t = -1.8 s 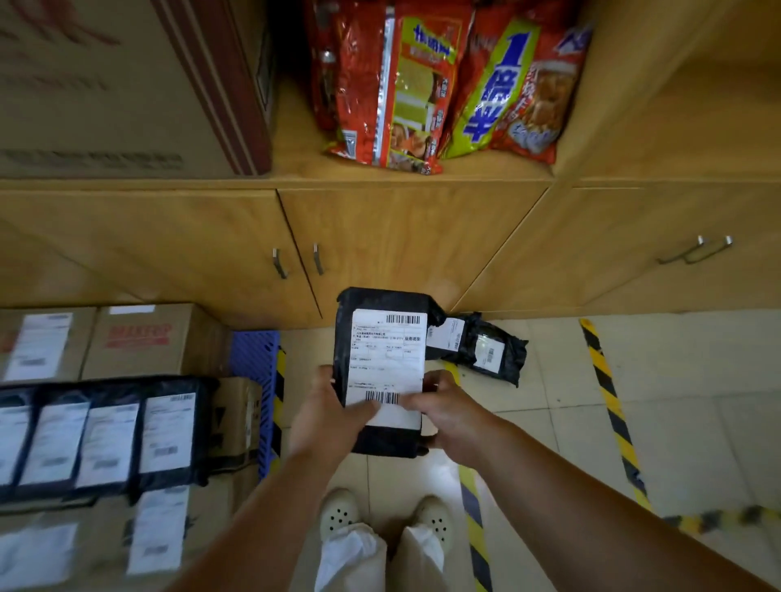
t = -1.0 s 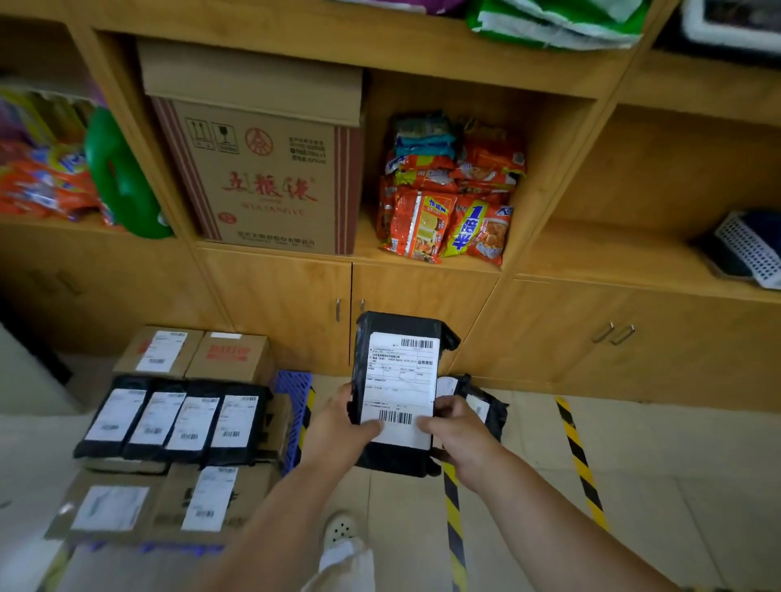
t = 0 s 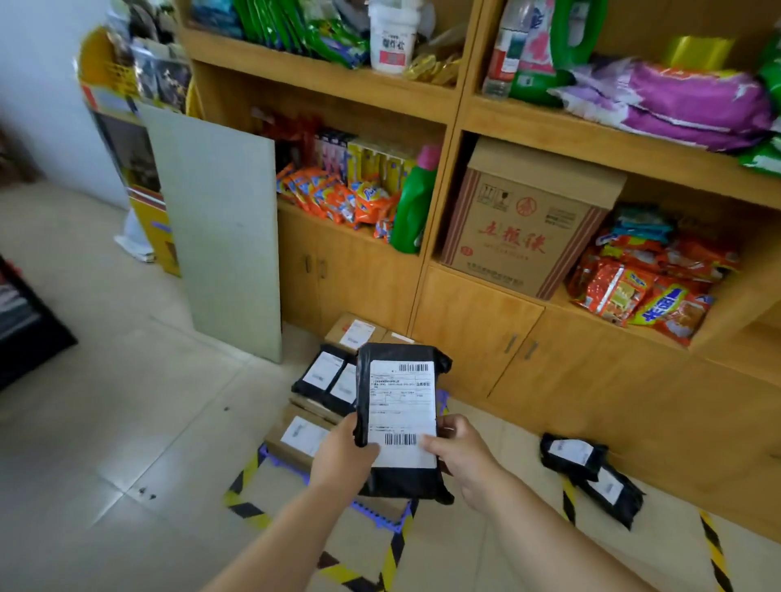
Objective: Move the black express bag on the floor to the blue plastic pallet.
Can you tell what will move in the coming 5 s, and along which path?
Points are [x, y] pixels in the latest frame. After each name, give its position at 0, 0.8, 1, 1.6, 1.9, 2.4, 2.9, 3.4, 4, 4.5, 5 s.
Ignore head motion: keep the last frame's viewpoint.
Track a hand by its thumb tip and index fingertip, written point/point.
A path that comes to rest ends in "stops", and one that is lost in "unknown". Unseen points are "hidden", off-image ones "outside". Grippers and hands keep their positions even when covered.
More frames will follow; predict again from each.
black express bag with white label: [402, 420] [286, 349] [281, 333] [298, 355] [293, 388] [299, 408] [301, 411] [304, 410] [304, 407] [303, 405] [302, 414]
left hand: [372, 445]/[376, 423] [265, 359]/[276, 352] [267, 341]/[275, 345] [282, 359]/[286, 360] [276, 387]/[272, 371] [280, 413]/[280, 395] [283, 416]/[291, 391] [289, 408]/[301, 390] [294, 393]/[302, 375] [290, 411]/[268, 399] [296, 414]/[273, 433]
right hand: [417, 440]/[429, 427] [280, 364]/[317, 353] [262, 349]/[317, 335] [282, 367]/[327, 354] [286, 413]/[312, 381] [300, 443]/[312, 406] [302, 439]/[316, 412] [307, 439]/[317, 413] [305, 440]/[319, 416] [332, 366]/[339, 353] [331, 356]/[346, 341]

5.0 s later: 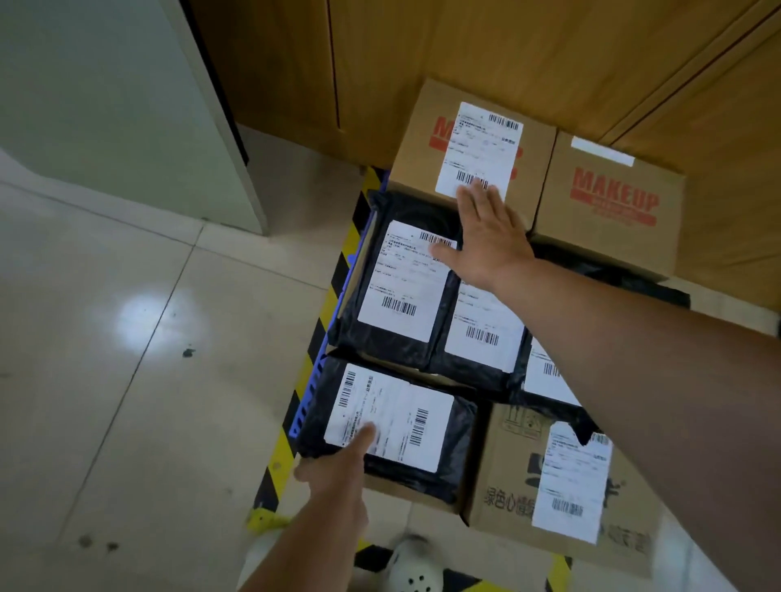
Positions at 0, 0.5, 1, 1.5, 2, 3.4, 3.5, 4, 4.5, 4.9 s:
black express bag with white label: [389, 424] [391, 419] [391, 422] [416, 412] stops
left hand: [371, 427]/[322, 468] [373, 417]/[328, 446] [367, 423]/[282, 446] [387, 403]/[338, 315] unknown
right hand: [431, 242]/[464, 183] [429, 255]/[461, 190] [450, 254]/[472, 196] [526, 334]/[555, 251] unknown

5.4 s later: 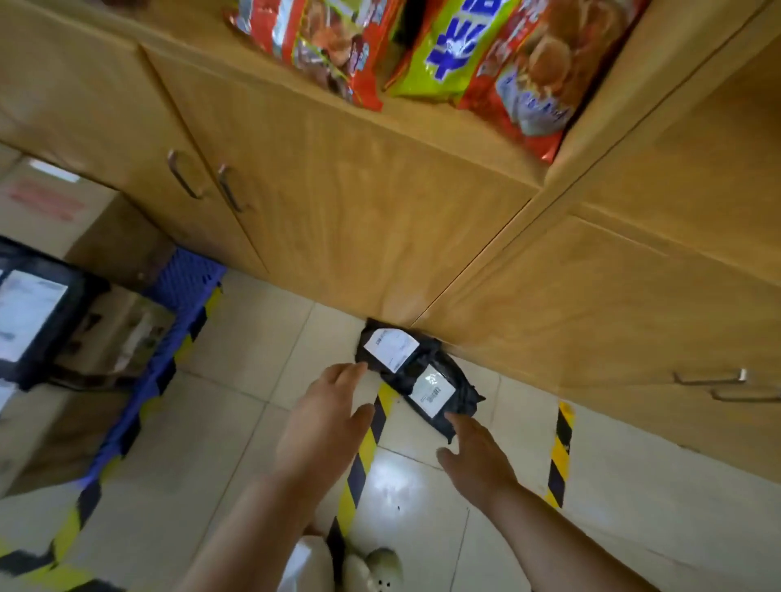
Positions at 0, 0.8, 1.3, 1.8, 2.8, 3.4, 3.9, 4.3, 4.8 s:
black express bag with white label: [393, 350] [382, 353] [379, 356] [358, 344] hidden hidden hidden hidden hidden
left hand: [369, 392]/[364, 345] [331, 389]/[328, 358] [326, 383]/[323, 346] [293, 373]/[268, 286] unknown
right hand: [440, 443]/[447, 405] [386, 361]/[404, 367] [394, 353]/[397, 353] [406, 326]/[400, 353] unknown

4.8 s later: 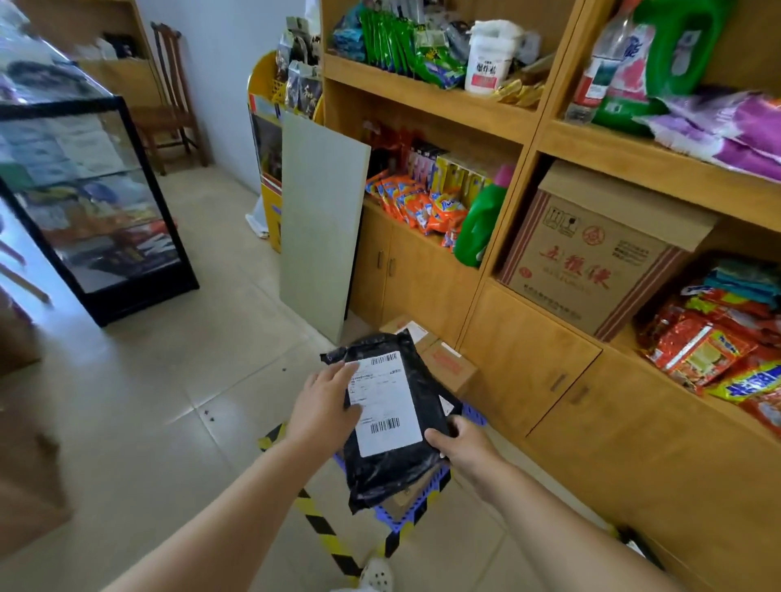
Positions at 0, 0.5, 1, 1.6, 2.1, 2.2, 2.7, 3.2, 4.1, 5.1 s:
black express bag with white label: [388, 415] [362, 341] [349, 297] [346, 352] [366, 415] [368, 418] [374, 419] [373, 427] stops
left hand: [358, 397]/[354, 350] [350, 312]/[348, 286] [339, 277]/[343, 264] [353, 337]/[349, 339] [350, 401]/[353, 403] [351, 408]/[355, 410] [356, 415]/[354, 402] [357, 415]/[356, 399] [353, 423]/[364, 408] [348, 427]/[368, 405]
right hand: [423, 431]/[427, 431] [393, 339]/[394, 337] [374, 309]/[378, 311] [363, 375]/[365, 375] [379, 425]/[399, 424] [384, 429]/[400, 426] [383, 432]/[404, 424] [358, 429]/[372, 420] [353, 424]/[369, 413] [361, 445]/[380, 423]

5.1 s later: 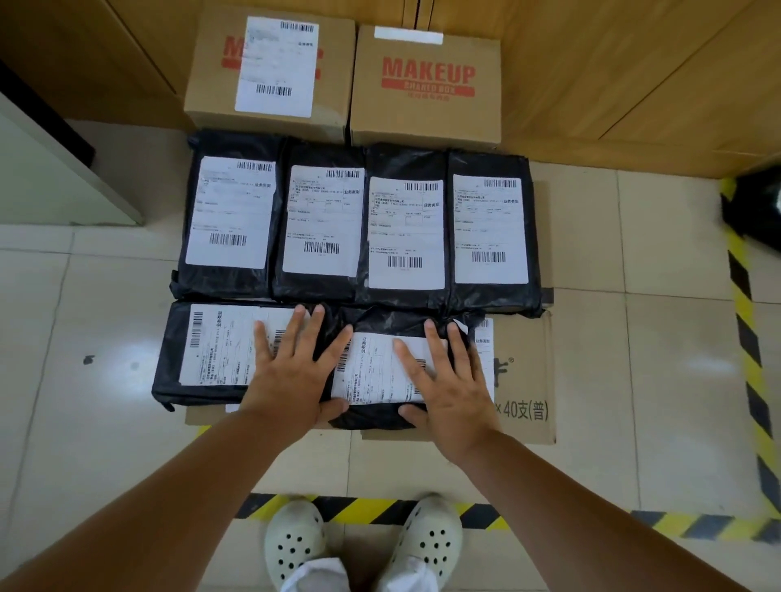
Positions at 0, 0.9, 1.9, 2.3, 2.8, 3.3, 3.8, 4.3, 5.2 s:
black express bag with white label: [400, 367] [429, 378] stops
black express bag with greenish-white label: [757, 207] [757, 207] [757, 207] [757, 207] [757, 207] [757, 207] [757, 207] [765, 228] [725, 252]

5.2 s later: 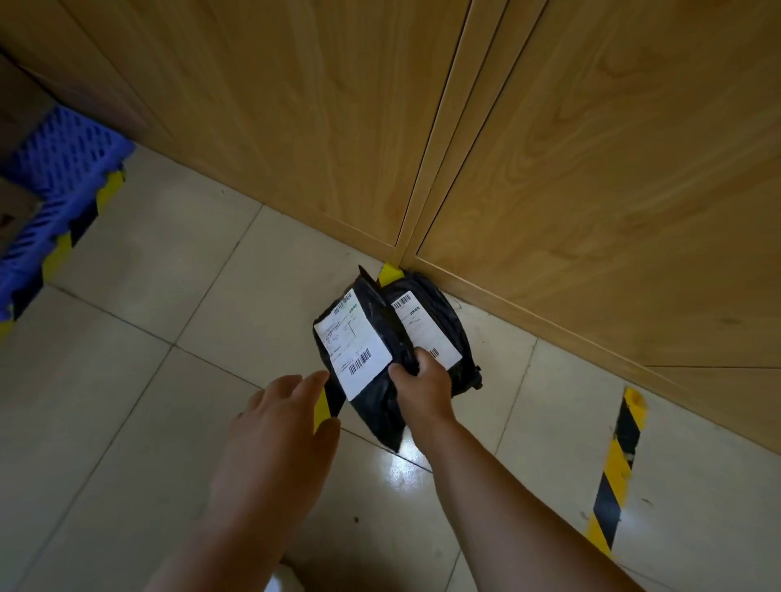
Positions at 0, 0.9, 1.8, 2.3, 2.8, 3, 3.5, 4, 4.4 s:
black express bag with greenish-white label: [364, 354] [192, 327] hidden hidden hidden hidden hidden hidden hidden
left hand: [338, 395]/[327, 339] outside unknown
right hand: [394, 364]/[390, 357] [225, 408]/[276, 318] unknown

